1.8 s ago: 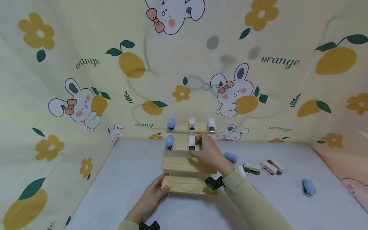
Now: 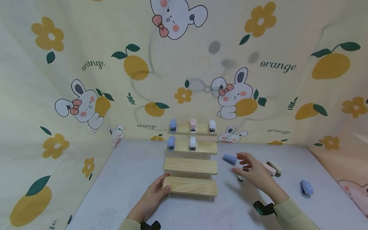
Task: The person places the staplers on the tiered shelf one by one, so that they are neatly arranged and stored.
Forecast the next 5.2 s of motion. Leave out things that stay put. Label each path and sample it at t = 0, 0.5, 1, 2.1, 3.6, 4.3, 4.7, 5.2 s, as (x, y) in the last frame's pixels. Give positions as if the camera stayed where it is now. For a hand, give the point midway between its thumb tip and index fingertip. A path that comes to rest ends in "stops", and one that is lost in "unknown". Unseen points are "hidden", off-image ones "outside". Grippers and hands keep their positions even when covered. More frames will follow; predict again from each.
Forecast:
white mini stapler: (240, 178) (241, 173) (241, 174) (238, 175) (238, 174) (235, 166) (230, 154) (220, 148)
right hand: (237, 161) (243, 170) (242, 172) (239, 173) (238, 172) (235, 164) (231, 152) (221, 147)

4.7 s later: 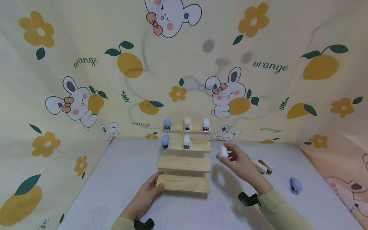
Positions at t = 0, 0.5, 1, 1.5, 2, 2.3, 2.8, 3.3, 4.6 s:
white mini stapler: (223, 152) (214, 147) (205, 144) stops
right hand: (224, 151) (214, 145) (207, 142) (206, 142) (206, 142) (211, 143) (233, 153) (239, 157) (242, 169)

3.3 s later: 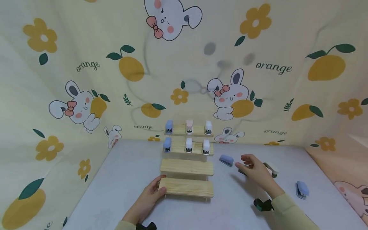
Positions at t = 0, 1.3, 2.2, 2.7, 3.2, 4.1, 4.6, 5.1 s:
pale green mini stapler: (243, 171) (247, 173) (244, 175) (232, 169) (210, 169) (170, 162) stops
right hand: (243, 159) (246, 172) (245, 172) (236, 167) (214, 169) (175, 164) (172, 166) (172, 166)

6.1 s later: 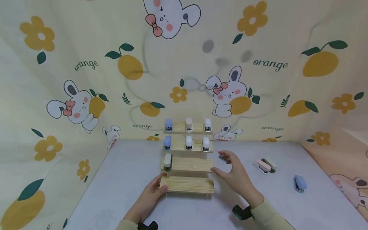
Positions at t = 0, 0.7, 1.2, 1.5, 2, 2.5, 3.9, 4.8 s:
blue mini stapler: (225, 157) (225, 157) (224, 158) (223, 158) (223, 158) (221, 159) (219, 166) (188, 162)
right hand: (218, 160) (226, 150) (223, 154) (224, 155) (224, 155) (224, 153) (220, 163) (192, 165)

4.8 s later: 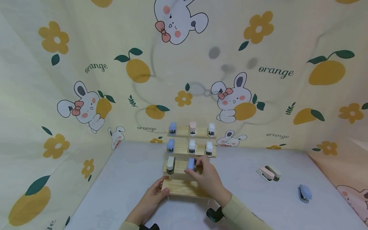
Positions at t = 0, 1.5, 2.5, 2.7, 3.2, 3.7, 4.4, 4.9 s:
blue mini stapler: (305, 193) (305, 193) (305, 193) (305, 193) (305, 193) (305, 193) (305, 193) (299, 188)
right hand: (195, 168) (198, 172) (263, 170) (278, 171) (293, 175) (298, 181) (301, 189) (297, 183)

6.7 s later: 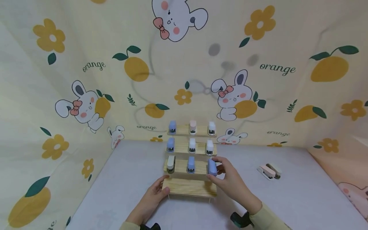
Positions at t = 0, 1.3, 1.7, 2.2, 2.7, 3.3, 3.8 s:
right hand: (213, 167) (212, 166) (217, 168) (249, 169) (263, 169) (265, 171) (267, 172)

